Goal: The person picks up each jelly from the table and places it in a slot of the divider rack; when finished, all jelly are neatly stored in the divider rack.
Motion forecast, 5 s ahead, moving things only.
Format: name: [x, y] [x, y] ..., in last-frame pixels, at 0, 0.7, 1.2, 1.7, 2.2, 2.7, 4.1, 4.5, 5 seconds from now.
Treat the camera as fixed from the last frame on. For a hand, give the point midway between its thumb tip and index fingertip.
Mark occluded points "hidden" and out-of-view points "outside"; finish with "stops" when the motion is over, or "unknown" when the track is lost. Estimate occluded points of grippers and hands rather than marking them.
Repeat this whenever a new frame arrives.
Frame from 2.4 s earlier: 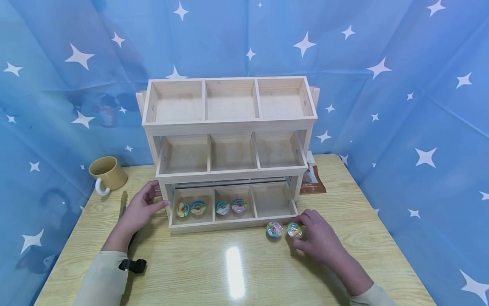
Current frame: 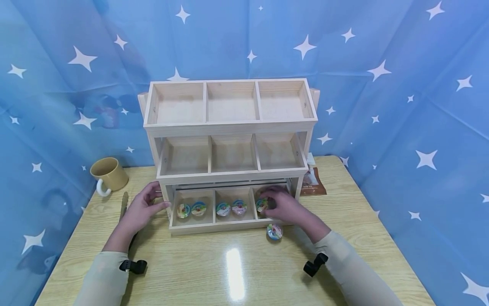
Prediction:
pink jelly cup: [274, 232] [274, 232] [274, 231] [273, 231] [272, 232] [273, 233] [277, 203] stops
right hand: [266, 207] [280, 217] [283, 232] [281, 233] [278, 235] [278, 236] [283, 206] stops

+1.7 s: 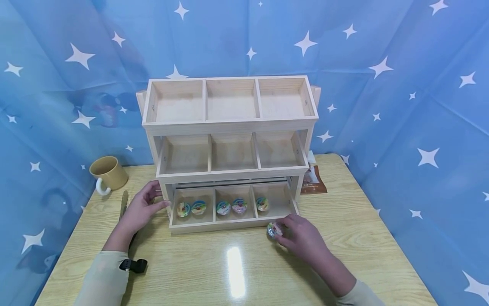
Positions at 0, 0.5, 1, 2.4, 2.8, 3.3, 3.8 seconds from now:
pink jelly cup: [274, 229] [272, 231] [274, 232] [278, 202] stops
right hand: [282, 232] [278, 234] [278, 235] [283, 205] stops

